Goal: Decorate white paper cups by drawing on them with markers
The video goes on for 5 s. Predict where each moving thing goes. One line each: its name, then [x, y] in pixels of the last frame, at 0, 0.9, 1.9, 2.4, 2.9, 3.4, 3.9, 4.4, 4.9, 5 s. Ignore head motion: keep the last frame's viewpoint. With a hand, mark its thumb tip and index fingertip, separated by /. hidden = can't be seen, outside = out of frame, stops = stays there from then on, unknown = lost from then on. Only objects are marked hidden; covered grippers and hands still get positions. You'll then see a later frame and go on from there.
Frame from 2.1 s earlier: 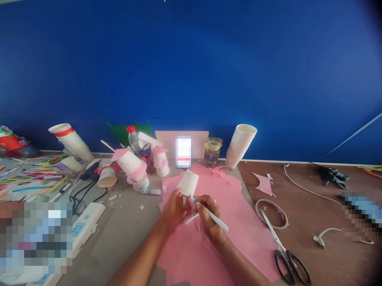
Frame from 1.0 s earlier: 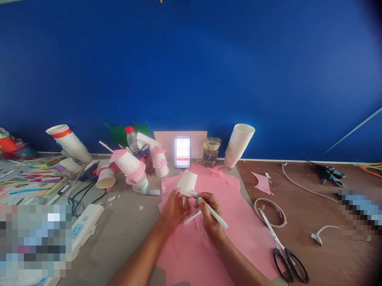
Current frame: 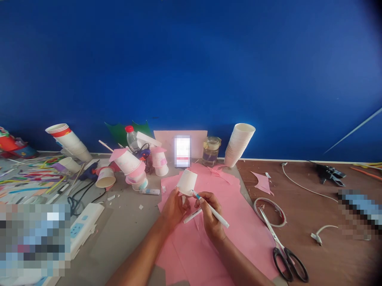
white paper cup: [187, 182] [187, 181] [186, 182] [189, 184] [193, 188] [194, 185] [192, 187] [187, 181] stops
white marker with teal band: [213, 211] [210, 212] [216, 210] [212, 203] [211, 203] [213, 199] [213, 203] [216, 205] [215, 214] [214, 214]
small white marker cap: hidden hidden [183, 199] [186, 201] [188, 206] hidden hidden hidden hidden hidden
left hand: [181, 186]/[188, 190] [180, 185]/[187, 191] [179, 185]/[187, 188] [182, 187]/[191, 189] [183, 188]/[193, 195] [186, 193]/[192, 188] [195, 197]/[193, 191] [186, 191]/[188, 196] stops
right hand: [202, 198]/[198, 198] [198, 201]/[196, 200] [207, 192]/[204, 188] [202, 195]/[204, 184] [199, 196]/[200, 183] [203, 193]/[206, 182] [202, 194]/[206, 184] [213, 197]/[205, 189] [201, 201]/[198, 197] [200, 201]/[197, 197]

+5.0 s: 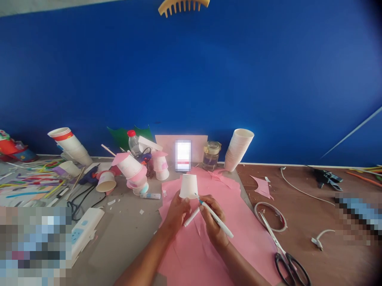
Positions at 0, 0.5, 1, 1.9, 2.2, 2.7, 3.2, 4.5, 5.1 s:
white marker with teal band: [215, 218] [218, 214] [217, 214] [218, 213] [221, 211] [222, 209] [222, 210] [219, 211] [218, 212]

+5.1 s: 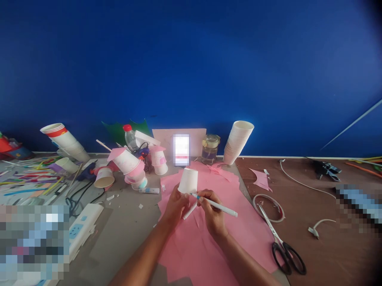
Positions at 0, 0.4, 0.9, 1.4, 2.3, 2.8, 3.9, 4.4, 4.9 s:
white paper cup: [189, 181] [189, 181] [187, 181] [188, 181] [187, 181] [188, 181] [200, 184] [203, 181] [195, 182]
white marker with teal band: [217, 206] [218, 203] [219, 202] [216, 210] [219, 204] [216, 202] [213, 201] [215, 197] [208, 196]
small white marker cap: hidden hidden hidden hidden hidden hidden hidden [177, 190] [184, 192]
left hand: [189, 193]/[188, 189] [189, 192]/[188, 187] [187, 191]/[188, 190] [187, 192]/[187, 191] [186, 190]/[187, 190] [186, 191]/[187, 197] [193, 197]/[187, 183] [182, 189]/[179, 182] [189, 193]/[187, 188]
right hand: [201, 197]/[198, 198] [205, 193]/[202, 194] [207, 192]/[203, 193] [199, 200]/[198, 201] [208, 191]/[205, 188] [208, 190]/[209, 182] [201, 192]/[208, 180] [205, 187]/[212, 177] [201, 189]/[205, 179]

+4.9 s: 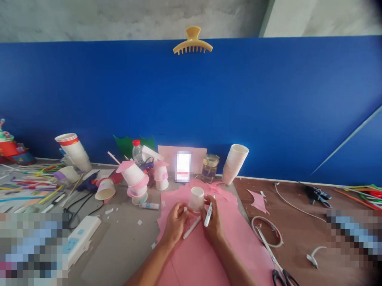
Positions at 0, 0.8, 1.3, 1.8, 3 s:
white marker with teal band: [208, 215] [218, 217] [216, 218] [211, 218] [212, 234]
small white marker cap: [185, 209] [191, 213] [193, 215] [191, 216] hidden
left hand: [190, 210]/[188, 205] [191, 212]/[195, 210] [193, 214]/[196, 211] [196, 214]/[198, 210] [207, 238]/[199, 209]
right hand: [202, 207]/[205, 197] [209, 208]/[205, 215] [207, 210]/[204, 219] [203, 211]/[201, 220] [195, 221]/[190, 225]

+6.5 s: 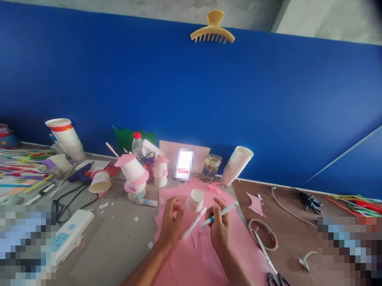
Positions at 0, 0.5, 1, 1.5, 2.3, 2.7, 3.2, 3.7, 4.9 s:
white marker with teal band: [220, 214] [218, 198] [214, 200] [219, 210] stops
white marker with pale pink band: [194, 223] [196, 221] [198, 219] [207, 216] [196, 237] [193, 236] [200, 228] [195, 239] [181, 217]
small white marker cap: [205, 223] hidden hidden hidden [220, 224] stops
left hand: [183, 206]/[181, 200] [196, 229]/[198, 220] [192, 224]/[197, 214] [205, 227]/[210, 220] [203, 217]/[203, 229] [199, 216]/[203, 228] [205, 219]/[208, 222] [205, 218]/[209, 229] [180, 202]/[182, 203]
right hand: [216, 203]/[213, 199] [212, 201]/[218, 196] [213, 202]/[214, 196] [210, 207]/[206, 211] [203, 209]/[195, 220] [206, 207]/[197, 220] [200, 209]/[194, 218] [202, 209]/[198, 222] [193, 226]/[184, 216]

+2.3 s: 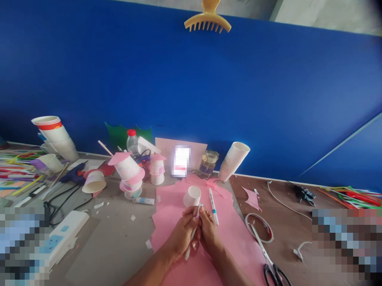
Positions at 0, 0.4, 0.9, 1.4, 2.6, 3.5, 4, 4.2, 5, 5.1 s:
white paper cup: [193, 196] [193, 196] [193, 196] [193, 196] [193, 196] [193, 196] [188, 199] [188, 201] [184, 197] [184, 198]
white marker with pale pink band: [193, 234] [191, 233] [198, 224] [193, 236] [178, 215] [204, 204] [207, 207] [206, 209] [203, 226] [204, 234]
left hand: [201, 214]/[201, 226] [196, 213]/[200, 225] [202, 215]/[206, 218] [202, 215]/[207, 225] [177, 199]/[179, 201] [184, 210]/[183, 196] [187, 205]/[184, 194] [185, 203]/[184, 194] [179, 199]/[184, 202] [179, 199]/[183, 202]
right hand: [200, 206]/[193, 216] [204, 204]/[194, 217] [198, 206]/[192, 215] [199, 205]/[195, 219] [191, 223]/[181, 214] [198, 209]/[198, 193] [197, 208]/[199, 197] [197, 208]/[199, 199] [198, 224]/[194, 211] [195, 223]/[193, 217]

